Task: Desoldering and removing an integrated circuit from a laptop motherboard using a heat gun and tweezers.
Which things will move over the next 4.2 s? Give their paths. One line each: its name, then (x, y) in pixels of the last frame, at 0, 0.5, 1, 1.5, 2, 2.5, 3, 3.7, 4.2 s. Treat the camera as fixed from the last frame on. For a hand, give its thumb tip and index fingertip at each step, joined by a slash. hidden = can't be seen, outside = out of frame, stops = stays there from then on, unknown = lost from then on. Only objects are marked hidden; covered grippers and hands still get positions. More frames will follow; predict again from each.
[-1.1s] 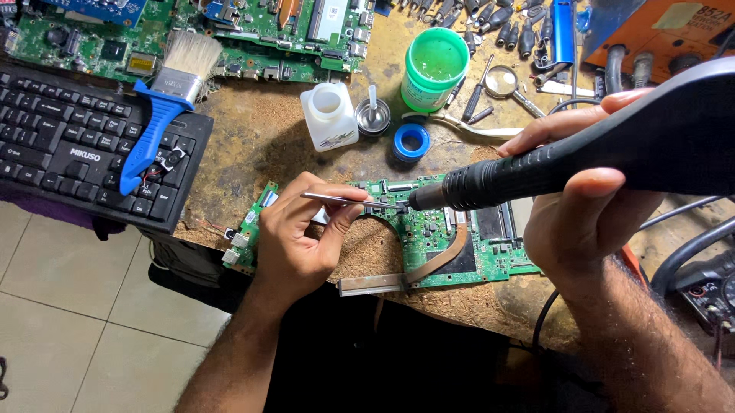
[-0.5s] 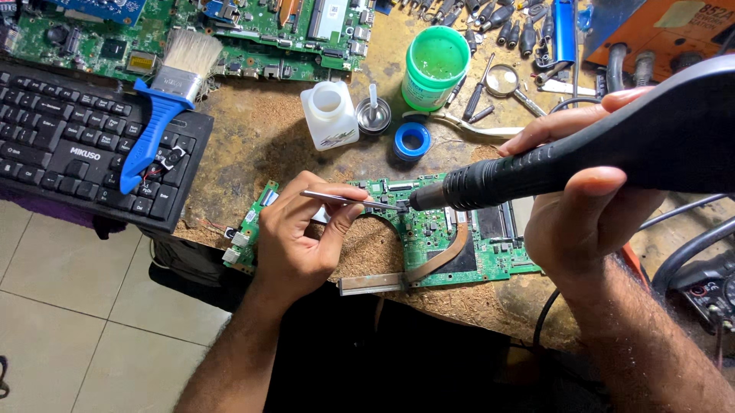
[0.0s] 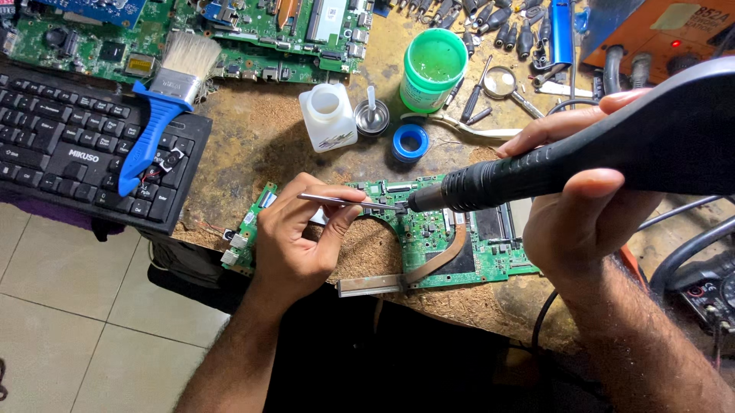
black heat gun: (597, 156) (594, 154) (585, 159) (592, 152) (581, 156) stops
metal tweezers: (347, 202) (344, 200) (342, 199) (342, 198) (331, 194) (335, 196) (345, 200) stops
left hand: (357, 206)/(363, 200) (356, 202)/(362, 197) (354, 200)/(358, 196) (355, 200)/(359, 194) (344, 196)/(348, 193) (348, 197)/(351, 193) (355, 203)/(359, 197) stops
right hand: (607, 186)/(549, 145) (604, 184)/(582, 125) (592, 188)/(530, 165) (605, 181)/(573, 130) (581, 189)/(529, 156) (577, 199)/(526, 155) (575, 202)/(506, 177) (588, 192)/(514, 173) (576, 196)/(505, 173)

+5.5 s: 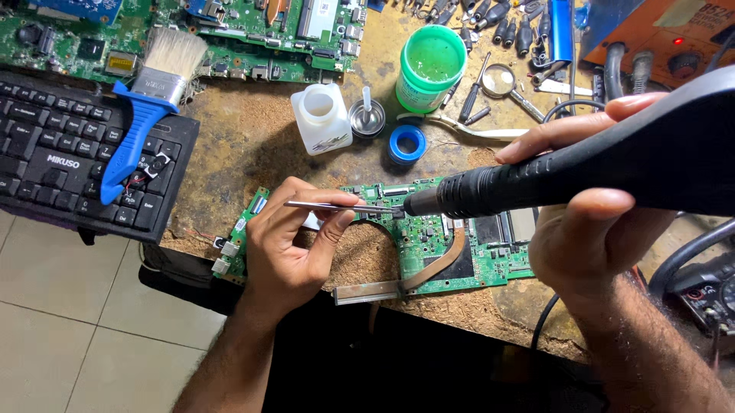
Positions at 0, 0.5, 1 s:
black heat gun: (597, 164) outside outside
metal tweezers: (339, 208) (344, 195) (352, 157)
left hand: (352, 210)/(355, 202) (349, 200)/(358, 195) (357, 163)/(362, 155)
right hand: (616, 206)/(600, 131) (729, 138)/outside outside

